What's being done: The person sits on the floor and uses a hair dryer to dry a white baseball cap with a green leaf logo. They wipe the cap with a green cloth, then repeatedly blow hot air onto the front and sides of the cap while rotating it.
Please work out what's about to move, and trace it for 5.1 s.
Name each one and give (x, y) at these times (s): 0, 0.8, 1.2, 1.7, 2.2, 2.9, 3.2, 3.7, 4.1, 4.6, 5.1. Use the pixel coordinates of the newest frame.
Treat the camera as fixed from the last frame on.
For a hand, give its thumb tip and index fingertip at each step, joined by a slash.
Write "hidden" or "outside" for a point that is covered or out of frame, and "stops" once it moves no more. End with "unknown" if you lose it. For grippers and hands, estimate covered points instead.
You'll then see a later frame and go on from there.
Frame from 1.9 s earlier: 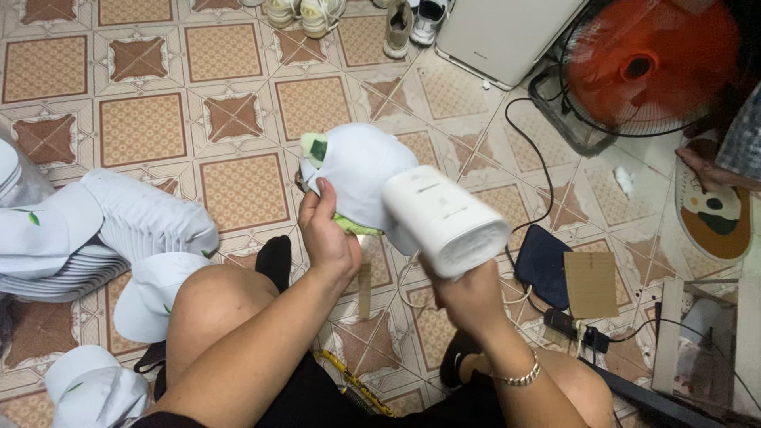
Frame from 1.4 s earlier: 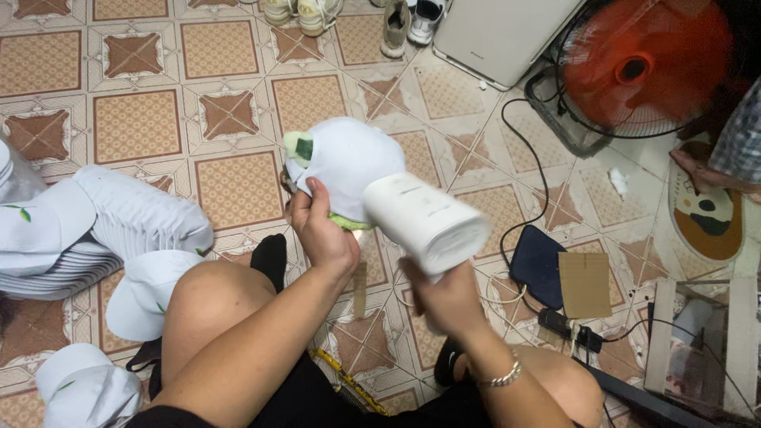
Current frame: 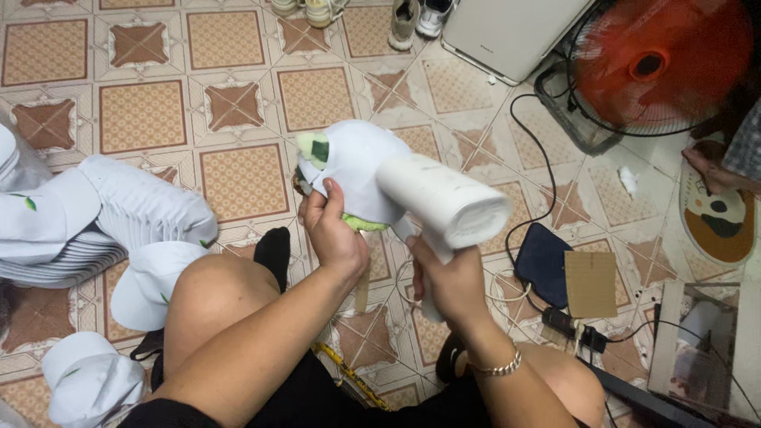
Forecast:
white baseball cap with green leaf logo: (360, 170) (354, 166) (354, 161) (348, 160) (353, 157) (353, 159) (359, 152) (358, 149) (366, 155) (380, 158) (386, 166)
white handheld dryer: (444, 204) (418, 220) (419, 224) (438, 209) (408, 229) (499, 209) (442, 219) (437, 219) (454, 216) (473, 212) (437, 234)
green and brown plush cloth: (325, 181) (317, 177) (315, 176) (312, 178) (312, 172) (325, 194) (332, 193) (327, 184) (324, 170) (334, 163) (341, 162)
left hand: (325, 182)/(342, 178) (318, 180)/(334, 173) (314, 177)/(331, 169) (307, 175)/(319, 159) (309, 174)/(323, 159) (287, 169)/(307, 155) (303, 171)/(326, 159) (303, 171)/(324, 160) (319, 174)/(338, 164) (340, 178)/(362, 179) (346, 181)/(366, 187)
right hand: (408, 244)/(413, 248) (393, 258)/(399, 266) (391, 264)/(398, 276) (403, 250)/(408, 261) (385, 268)/(392, 260) (458, 252)/(470, 246) (416, 256)/(421, 237) (411, 258)/(414, 243) (417, 255)/(421, 249) (430, 255)/(440, 250) (421, 279)/(429, 260)

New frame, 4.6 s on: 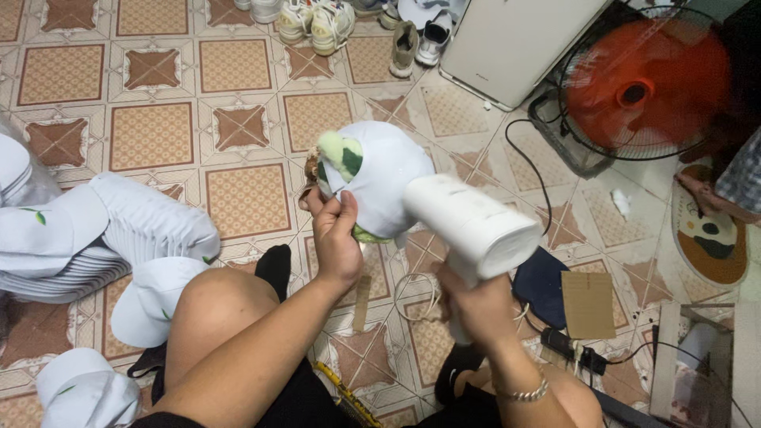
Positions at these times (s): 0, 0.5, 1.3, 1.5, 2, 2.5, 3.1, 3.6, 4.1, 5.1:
white handheld dryer: (472, 228) (437, 249) (430, 263) (468, 236) (436, 260) (529, 229) (455, 256) (445, 240) (447, 243) (440, 242)
left hand: (345, 194)/(366, 196) (351, 198)/(370, 204) (350, 197)/(368, 203) (350, 197)/(366, 205) (345, 193)/(364, 196) (327, 187)/(343, 178) (330, 187)/(345, 176) (341, 196)/(359, 195) (338, 191)/(357, 188) (341, 193)/(358, 195)
right hand: (431, 270)/(440, 265) (423, 293)/(430, 274) (423, 301)/(430, 270) (438, 283)/(448, 276) (420, 300)/(426, 278) (482, 275)/(496, 271) (429, 297)/(433, 293) (416, 281)/(418, 273) (421, 282)/(425, 267) (415, 283)/(419, 273)

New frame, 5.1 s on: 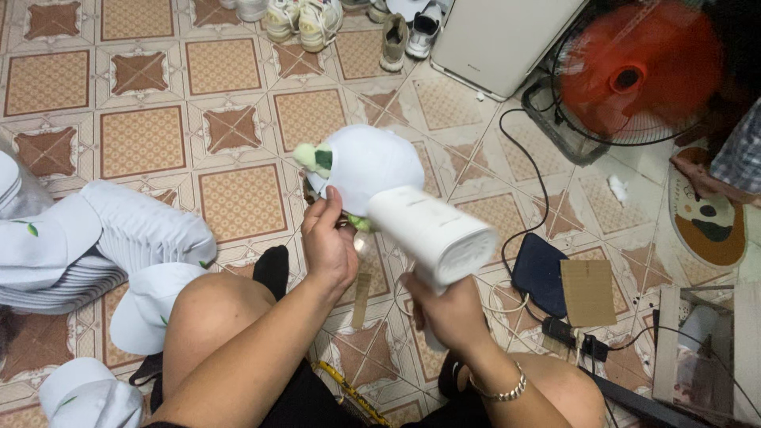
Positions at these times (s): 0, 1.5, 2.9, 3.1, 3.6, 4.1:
white baseball cap with green leaf logo: (369, 170) (370, 172) (369, 172) (365, 176) (386, 180) (380, 186)
white handheld dryer: (432, 235) (450, 223) (435, 235) (485, 217) (442, 235) (466, 221)
green and brown plush cloth: (326, 182) (331, 182) (325, 182) (322, 180) (342, 182) (341, 185)
left hand: (328, 190)/(346, 190) (353, 202)/(363, 213) (339, 197)/(355, 202) (335, 191)/(350, 198) (359, 205)/(368, 214) (366, 213)/(372, 223)
right hand: (407, 279)/(411, 267) (420, 269)/(428, 264) (413, 277)/(420, 267) (449, 259)/(460, 252) (433, 278)/(438, 252) (440, 269)/(448, 260)

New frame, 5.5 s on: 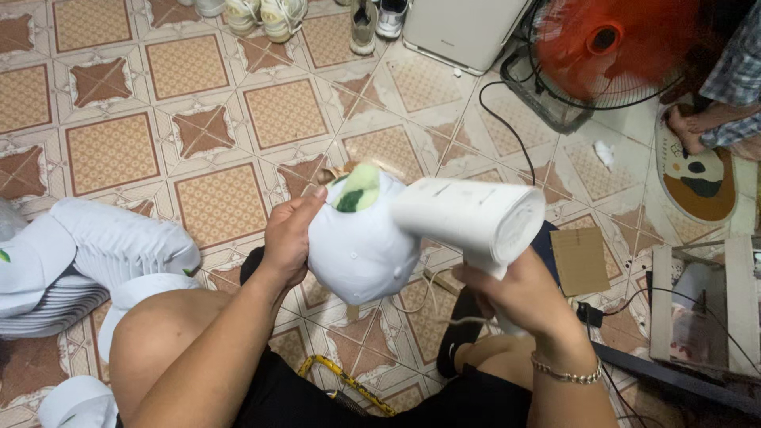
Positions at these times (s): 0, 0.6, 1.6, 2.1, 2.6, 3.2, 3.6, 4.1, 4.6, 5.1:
white baseball cap with green leaf logo: (363, 238) (355, 233) (348, 219) (342, 213) (339, 153) (433, 168) (428, 216) (408, 205) (350, 168) (362, 182)
white handheld dryer: (470, 222) (442, 252) (437, 244) (474, 201) (498, 198) (576, 179) (588, 182) (546, 160) (447, 212) (454, 202)
green and brown plush cloth: (354, 190) (346, 185) (328, 178) (309, 172) (252, 148) (354, 182) (364, 239) (374, 245) (319, 202) (329, 205)
left hand: (317, 191)/(334, 211) (311, 189)/(330, 205) (297, 187)/(321, 198) (278, 186)/(304, 191) (244, 179)/(277, 149) (336, 241)/(324, 156) (352, 238)/(369, 192) (380, 243)/(359, 206) (363, 207)/(323, 194) (369, 216)/(337, 201)
right hand: (455, 280)/(458, 254) (449, 302)/(444, 268) (441, 296)/(439, 261) (454, 252)/(464, 240) (429, 219)/(441, 209) (511, 202)/(499, 201) (501, 232)/(523, 184) (495, 187)/(505, 182) (438, 252)/(437, 239) (426, 242)/(429, 233)

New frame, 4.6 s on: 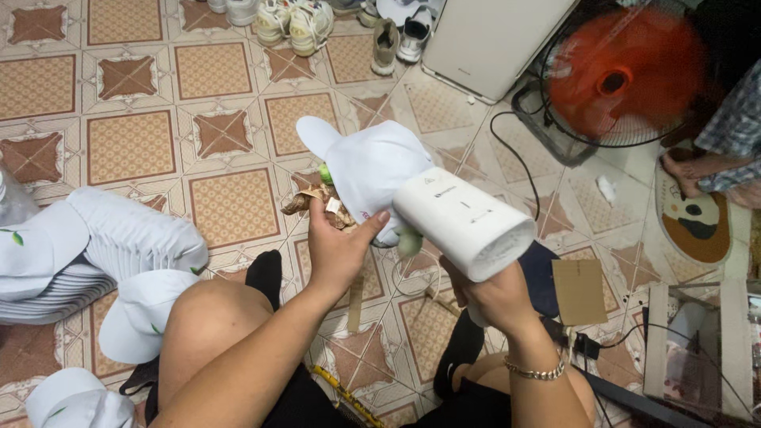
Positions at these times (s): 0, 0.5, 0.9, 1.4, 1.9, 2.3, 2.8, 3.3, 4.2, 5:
white baseball cap with green leaf logo: (373, 174) (383, 188) (389, 190) (388, 187) (389, 185) (384, 181) (381, 189) (381, 186) (381, 186) (386, 180)
white handheld dryer: (464, 224) (472, 214) (480, 213) (453, 228) (442, 236) (443, 233) (467, 217) (443, 235) (456, 224) (445, 236)
left hand: (384, 212)/(344, 197) (387, 221)/(357, 205) (386, 223)/(356, 205) (384, 224)/(358, 204) (381, 224)/(357, 204) (378, 222)/(355, 201) (376, 224)/(348, 207) (373, 221)/(345, 203) (378, 223)/(350, 201) (376, 222)/(354, 197)
right hand: (453, 262)/(452, 249) (442, 251)/(444, 242) (448, 250)/(452, 252) (437, 264)/(439, 248) (428, 268)/(431, 255) (425, 265)/(425, 253) (435, 252)/(442, 257) (427, 269)/(431, 258) (433, 261)/(441, 256) (427, 271)/(429, 261)

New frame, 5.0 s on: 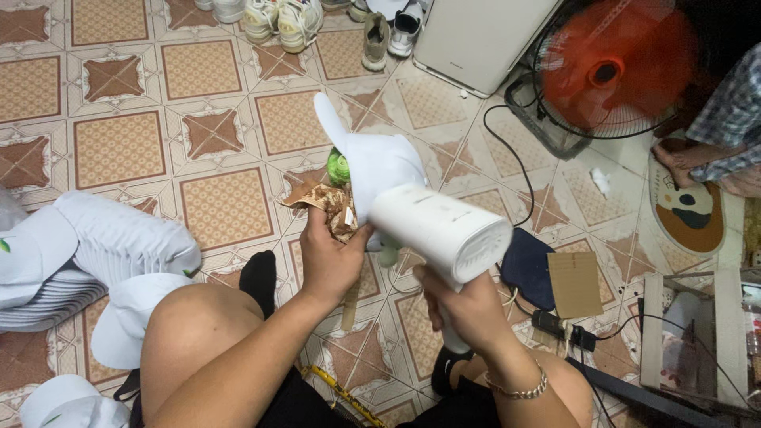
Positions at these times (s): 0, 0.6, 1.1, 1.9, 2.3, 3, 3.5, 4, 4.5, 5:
white baseball cap with green leaf logo: (378, 178) (376, 190) (379, 204) (375, 196) (378, 200) (390, 192) (427, 203) (417, 212) (344, 149) (341, 151)
white handheld dryer: (440, 234) (470, 212) (460, 213) (429, 230) (444, 223) (571, 198) (561, 194) (533, 179) (482, 203) (436, 216)
green and brown plush cloth: (337, 201) (334, 203) (338, 211) (336, 212) (338, 212) (345, 223) (375, 242) (388, 264) (331, 210) (319, 202)
left hand: (369, 222)/(346, 197) (367, 221)/(338, 202) (371, 226)/(343, 204) (369, 227)/(343, 204) (370, 227)/(344, 206) (355, 212)/(333, 190) (369, 228)/(371, 197) (354, 211)/(381, 207) (310, 181)/(322, 175) (324, 192)/(333, 193)
right hand: (421, 270)/(425, 259) (442, 247)/(446, 242) (435, 245)/(441, 244) (413, 265)/(416, 256) (425, 257)/(431, 247) (511, 224)/(515, 226) (492, 225)/(507, 215) (479, 221)/(493, 211) (437, 243)/(446, 239) (396, 255)/(407, 260)

